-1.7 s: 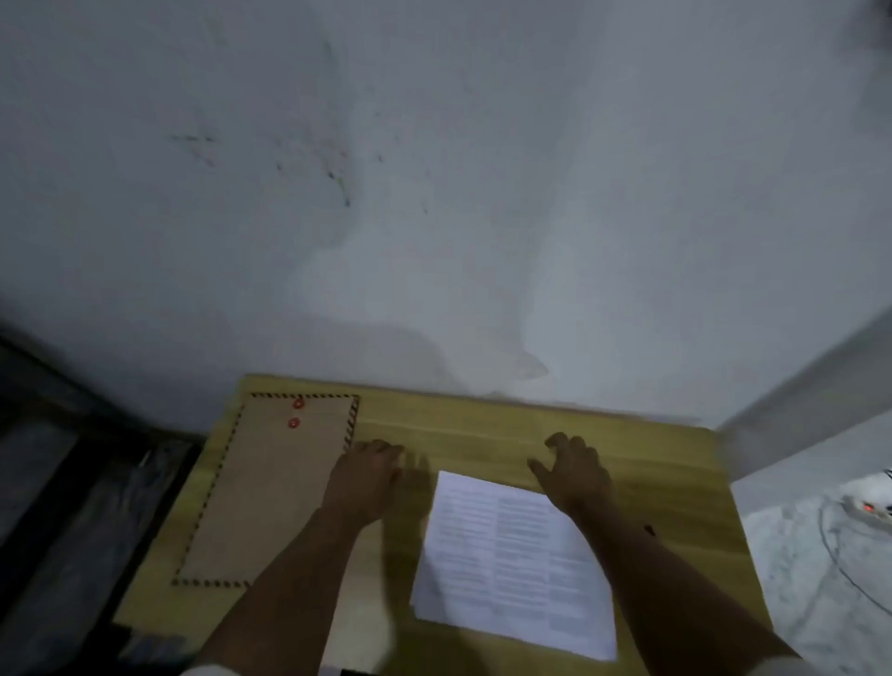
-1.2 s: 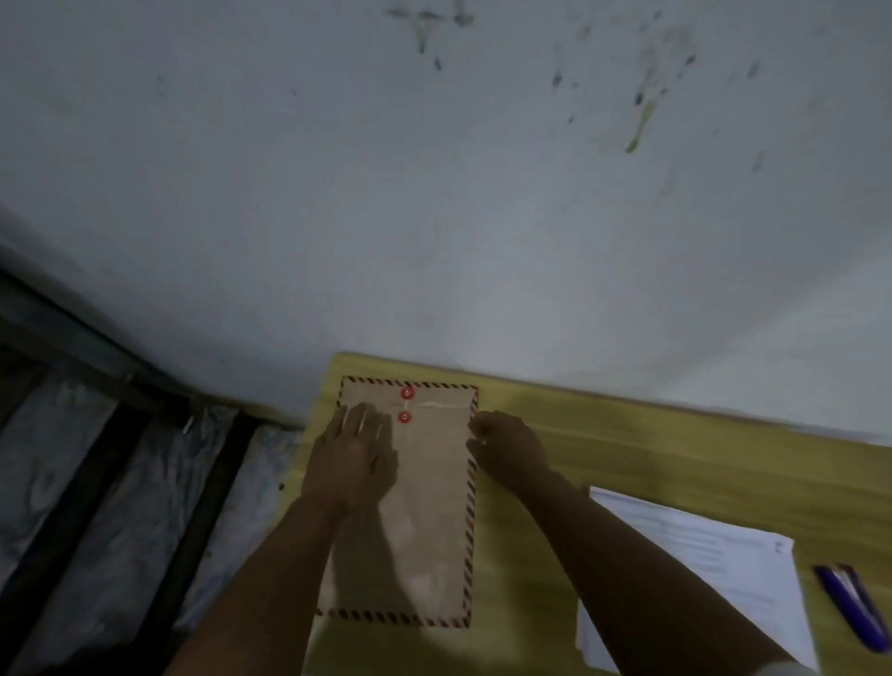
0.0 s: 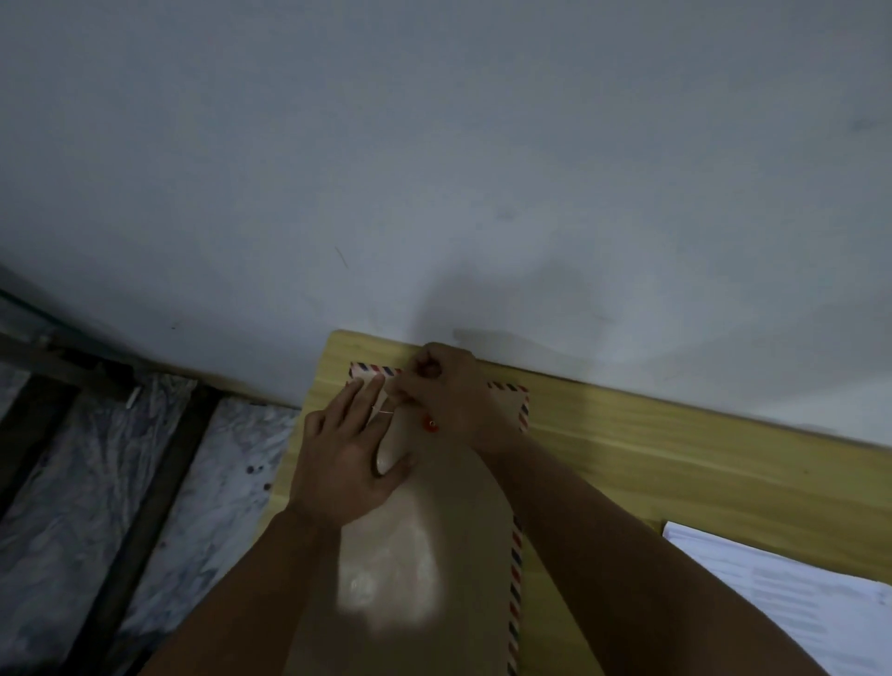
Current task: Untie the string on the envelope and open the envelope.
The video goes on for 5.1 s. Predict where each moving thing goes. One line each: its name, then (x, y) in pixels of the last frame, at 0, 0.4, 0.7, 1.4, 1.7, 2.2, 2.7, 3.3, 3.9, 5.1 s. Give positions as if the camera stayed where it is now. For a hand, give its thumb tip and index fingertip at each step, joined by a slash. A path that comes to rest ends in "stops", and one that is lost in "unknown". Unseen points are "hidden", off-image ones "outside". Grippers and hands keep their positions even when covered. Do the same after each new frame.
left hand: (410, 453)/(391, 399) (410, 454)/(389, 402) (408, 454)/(388, 405) (406, 453)/(385, 405) (406, 452)/(387, 405) (407, 454)/(385, 401) (409, 452)/(386, 399) (415, 486)/(388, 394) stops
right hand: (396, 381)/(409, 385) (425, 414)/(420, 399) (416, 387)/(418, 390) (428, 370)/(425, 375) (413, 408)/(407, 394) (435, 365)/(434, 366) (451, 417)/(454, 418) (428, 452)/(423, 447) (428, 358)/(427, 364) (436, 401)/(444, 392)

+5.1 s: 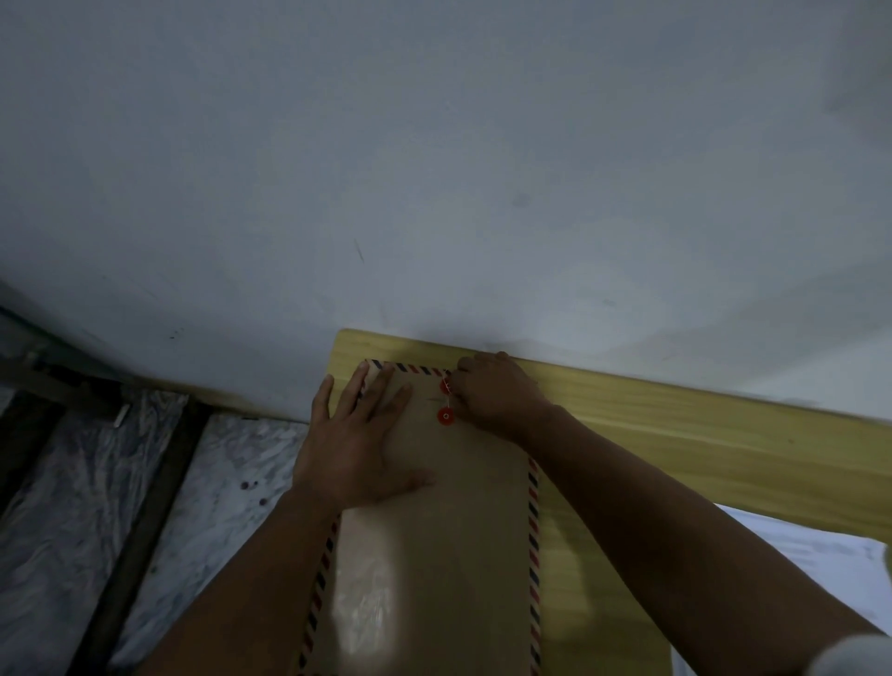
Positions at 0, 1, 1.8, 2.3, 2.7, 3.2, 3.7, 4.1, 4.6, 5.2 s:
right hand: (447, 390)/(453, 382) (447, 376)/(457, 371) (426, 417)/(425, 422) (472, 489)/(479, 482) (581, 386)/(576, 387) (458, 402)/(456, 400) (467, 392)/(476, 391) (460, 405)/(460, 400) (442, 375)/(454, 378) (444, 380)/(456, 380)

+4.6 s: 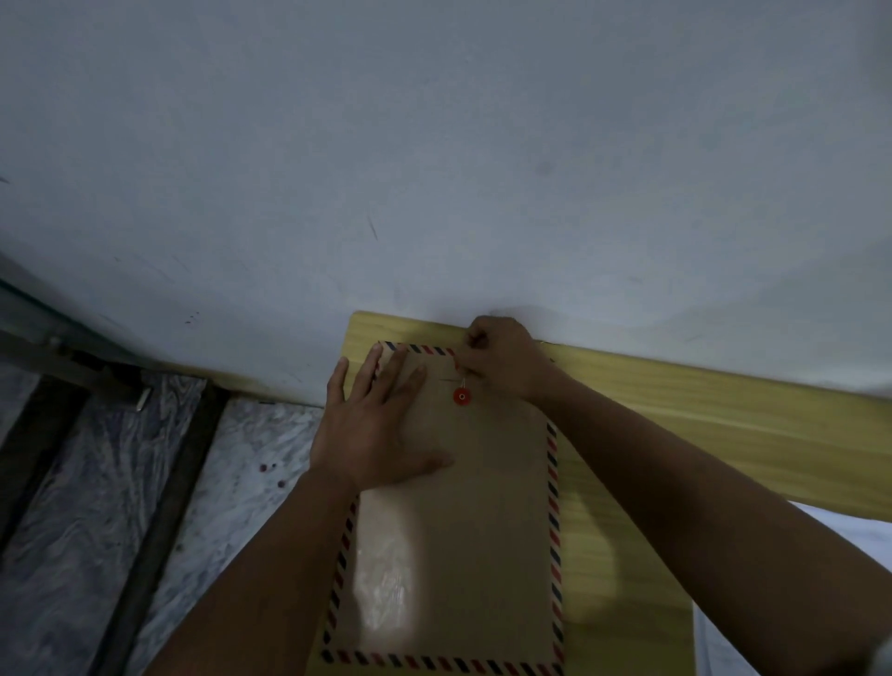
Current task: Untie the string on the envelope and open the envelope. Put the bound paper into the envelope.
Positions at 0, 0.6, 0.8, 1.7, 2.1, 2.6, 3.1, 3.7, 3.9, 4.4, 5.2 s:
brown string-tie envelope with striped border: (453, 500) (453, 500) (453, 500) (453, 500) (453, 500) (447, 510) (422, 586) (432, 600) (437, 600) (462, 625) outside
left hand: (450, 457)/(420, 367) (451, 457)/(420, 367) (451, 457)/(420, 367) (452, 461)/(422, 369) (449, 459)/(420, 370) (451, 468)/(423, 367) (437, 540)/(445, 408) (447, 559)/(436, 424) (448, 552)/(432, 436) (588, 556)/(533, 469) (816, 599)/(761, 531)
right hand: (459, 358)/(471, 360) (461, 362)/(472, 362) (476, 359)/(485, 354) (493, 354)/(500, 360) (464, 461)/(471, 465) (583, 350)/(589, 354) (646, 390)/(642, 385) (533, 514)/(531, 456) (560, 497)/(540, 460) (706, 536)/(674, 465) (873, 604)/(835, 527)

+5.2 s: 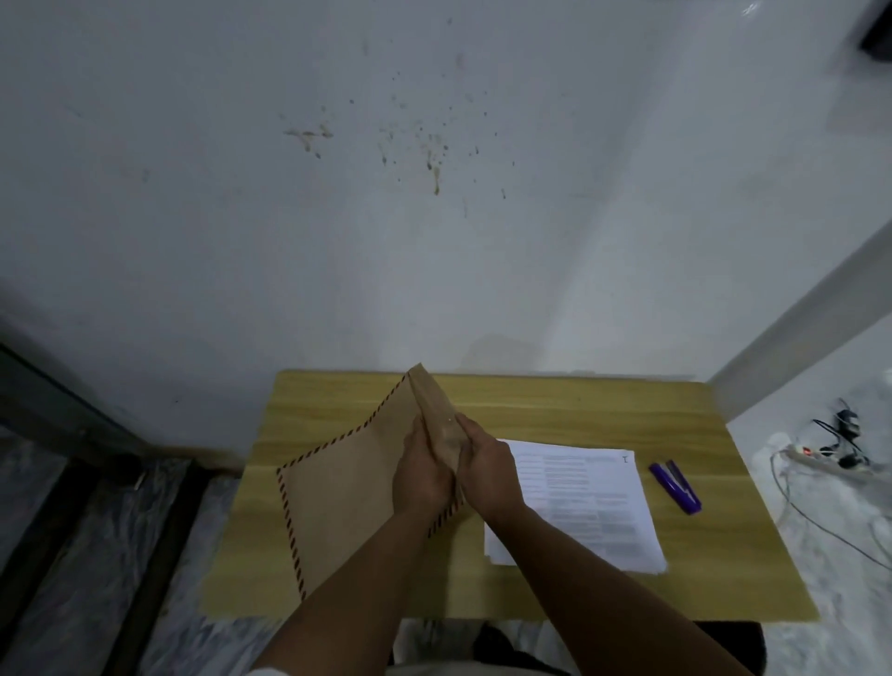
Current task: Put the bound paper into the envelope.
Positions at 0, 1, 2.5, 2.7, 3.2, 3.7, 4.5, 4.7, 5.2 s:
brown string-tie envelope with striped border: (365, 481) (397, 515) (397, 518) (397, 519) (398, 515) (391, 516) (390, 512) stops
stapled white printed papers: (574, 503) (559, 505) (550, 493) (553, 491) (544, 493) (549, 484) (569, 449) (573, 433) (561, 453)
left hand: (451, 441)/(440, 422) (452, 512)/(447, 467) (438, 501)/(436, 461) (434, 504)/(433, 459) (441, 498)/(444, 461) (433, 503)/(433, 459) (438, 493)/(438, 451) (434, 483)/(433, 444) (434, 480)/(433, 440)
right hand: (469, 436)/(459, 409) (602, 492)/(612, 476) (632, 518)/(632, 529) (626, 532)/(629, 546) (616, 501)/(637, 480) (617, 499)/(629, 501) (632, 428)/(633, 419) (637, 381)/(632, 373) (614, 423)/(622, 423)

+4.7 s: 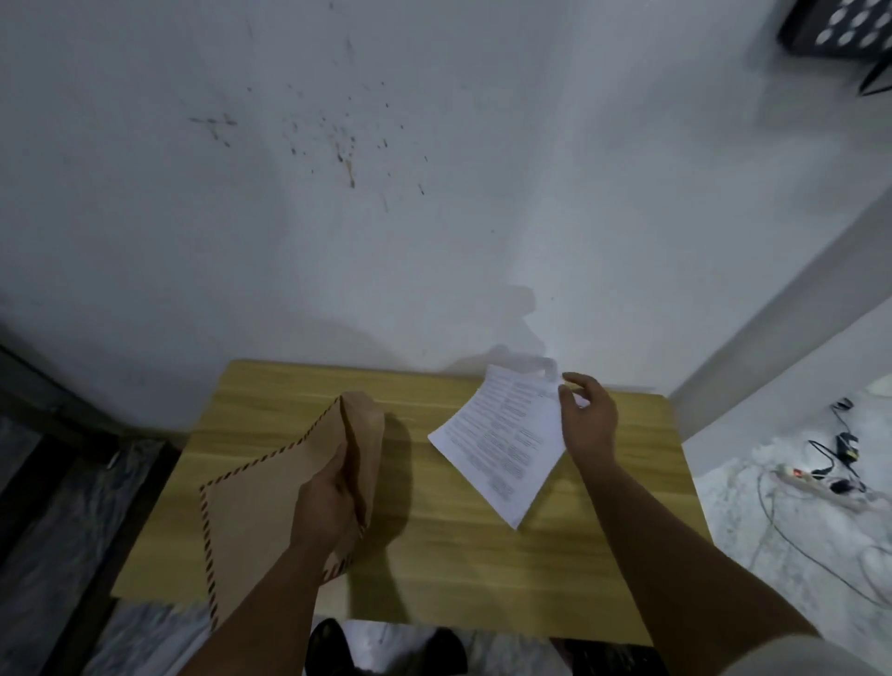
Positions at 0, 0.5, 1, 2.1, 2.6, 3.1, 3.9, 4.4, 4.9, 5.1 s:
brown string-tie envelope with striped border: (286, 506) (287, 503) (291, 506) (295, 507) (296, 504) (297, 500) (304, 494) stops
stapled white printed papers: (502, 439) (496, 459) (535, 457) (574, 451) (534, 392) (518, 448) (475, 478) (484, 466) (498, 399) (486, 343)
right hand: (562, 389)/(560, 381) (543, 431)/(554, 432) (577, 470)/(586, 488) (594, 494)/(620, 495) (557, 355)/(551, 354) (550, 376)/(553, 365) (539, 467)/(546, 464) (560, 461)/(558, 447) (552, 352)/(553, 330) (554, 281)/(553, 256)

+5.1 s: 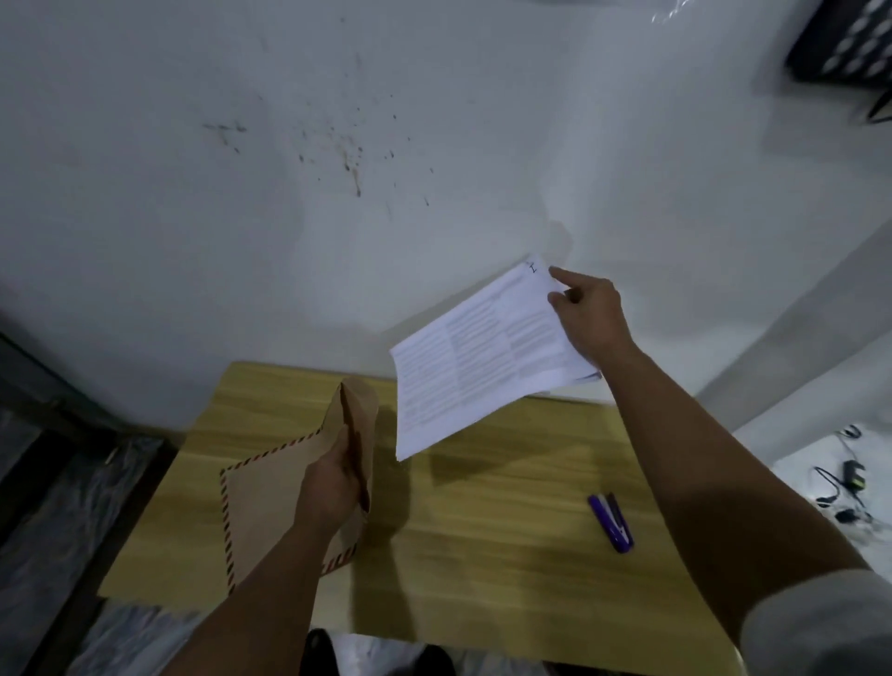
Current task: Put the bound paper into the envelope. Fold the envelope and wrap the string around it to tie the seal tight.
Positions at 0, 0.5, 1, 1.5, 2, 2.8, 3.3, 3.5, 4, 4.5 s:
brown string-tie envelope with striped border: (295, 502) (298, 504) (314, 501) (326, 500) (342, 494) (345, 491) (334, 496) (330, 497) (350, 469) (330, 450)
stapled white printed papers: (485, 355) (449, 380) (435, 394) (431, 399) (419, 422) (414, 449) (403, 452) hidden hidden hidden
left hand: (350, 448)/(361, 432) (362, 460)/(358, 424) (380, 467)/(373, 425) (392, 458)/(386, 423) (397, 437)/(401, 447) (404, 451)/(405, 436) unknown
right hand: (555, 296)/(555, 271) (500, 298)/(489, 276) (470, 311)/(452, 293) (457, 330)/(439, 309) (434, 380)/(428, 352) (404, 417)/(399, 418) (397, 432)/(399, 429) (411, 430)/(440, 386) (408, 398)/(387, 396) (388, 369)/(373, 356)

